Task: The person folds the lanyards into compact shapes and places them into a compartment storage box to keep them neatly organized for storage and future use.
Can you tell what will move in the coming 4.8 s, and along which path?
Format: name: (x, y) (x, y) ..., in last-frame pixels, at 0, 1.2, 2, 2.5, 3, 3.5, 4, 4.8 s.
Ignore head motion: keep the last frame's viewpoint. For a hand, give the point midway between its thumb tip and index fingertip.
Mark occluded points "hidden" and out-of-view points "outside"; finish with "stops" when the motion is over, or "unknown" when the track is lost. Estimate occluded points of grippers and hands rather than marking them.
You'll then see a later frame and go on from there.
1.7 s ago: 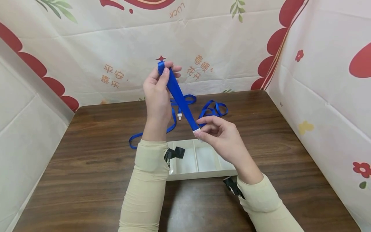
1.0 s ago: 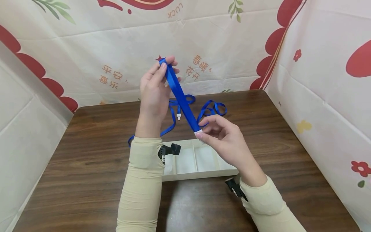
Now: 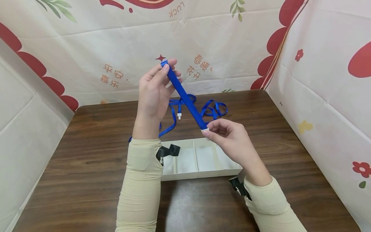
blue lanyard with white clip: (184, 97) (189, 94) (191, 97) (228, 115) (225, 116) (220, 118) (221, 115) (208, 107)
left hand: (178, 63) (190, 71) (200, 80) (238, 110) (237, 114) (232, 114) (225, 109) (215, 95)
right hand: (211, 132) (212, 127) (219, 121) (240, 98) (230, 104) (228, 109) (232, 106) (214, 120)

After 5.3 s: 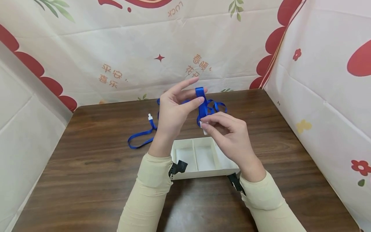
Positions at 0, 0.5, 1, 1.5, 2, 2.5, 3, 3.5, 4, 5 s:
blue lanyard with white clip: (202, 106) (205, 109) (212, 105) (214, 108) (214, 111) (213, 111) (215, 113) (217, 116) (225, 127) (223, 137)
left hand: (207, 88) (210, 93) (216, 100) (218, 103) (216, 108) (216, 108) (217, 111) (211, 118) (188, 142) unknown
right hand: (209, 124) (213, 121) (219, 111) (220, 106) (218, 111) (218, 113) (220, 115) (224, 118) (232, 130) (230, 142)

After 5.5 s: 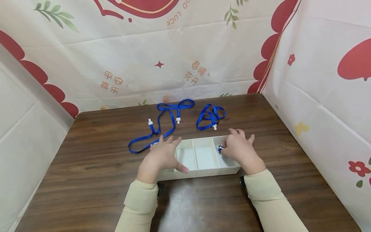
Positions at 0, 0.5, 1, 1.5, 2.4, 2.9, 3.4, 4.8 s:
blue lanyard with white clip: (221, 149) (221, 151) (226, 154) stops
blue lanyard with white clip: (210, 116) (210, 116) (210, 116) (210, 116) (208, 116) (204, 124) (198, 125) (204, 119)
right hand: (231, 153) (228, 155) (227, 134) (221, 125) (220, 128) (207, 118) (196, 115) (202, 117)

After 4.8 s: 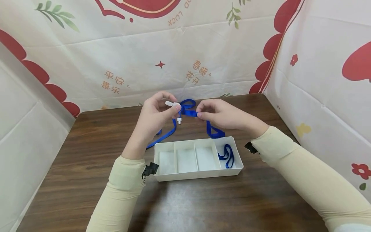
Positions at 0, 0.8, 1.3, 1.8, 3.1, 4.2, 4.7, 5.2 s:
blue lanyard with white clip: (206, 121) (208, 118) (208, 108) (212, 109) (206, 113) (204, 97) stops
left hand: (184, 104) (178, 106) (171, 109) (174, 110) (209, 130) (203, 102) (201, 102) (193, 98)
right hand: (203, 118) (205, 114) (218, 110) (222, 110) (214, 113) (214, 99) (221, 98) (230, 99)

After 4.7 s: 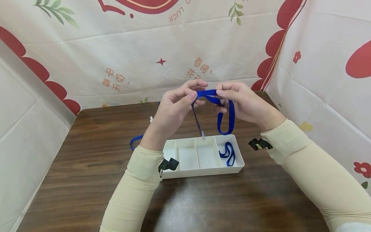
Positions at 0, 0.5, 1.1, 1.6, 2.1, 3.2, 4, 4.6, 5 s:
blue lanyard with white clip: (208, 95) (205, 93) (183, 92) (175, 88) (174, 94) (172, 93) (170, 95) (178, 95) (179, 96)
left hand: (202, 99) (194, 95) (167, 86) (154, 83) (150, 83) (148, 83) (144, 85) (153, 87) (150, 86)
right hand: (222, 96) (232, 97) (228, 103) (235, 102) (238, 121) (236, 104) (236, 102) (243, 88) (250, 91)

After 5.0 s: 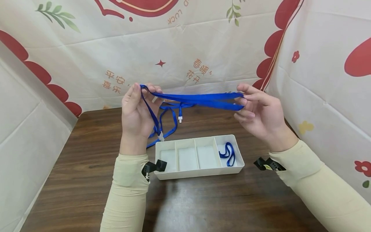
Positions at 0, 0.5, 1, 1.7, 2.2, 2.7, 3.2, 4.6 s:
blue lanyard with white clip: (177, 97) (170, 98) (175, 120) (187, 123) (188, 117) (190, 117) (184, 115) (177, 106)
left hand: (148, 87) (146, 88) (184, 95) (199, 100) (197, 100) (197, 100) (194, 97) (170, 79)
right hand: (248, 91) (227, 102) (204, 111) (196, 104) (196, 103) (195, 103) (194, 105) (188, 122)

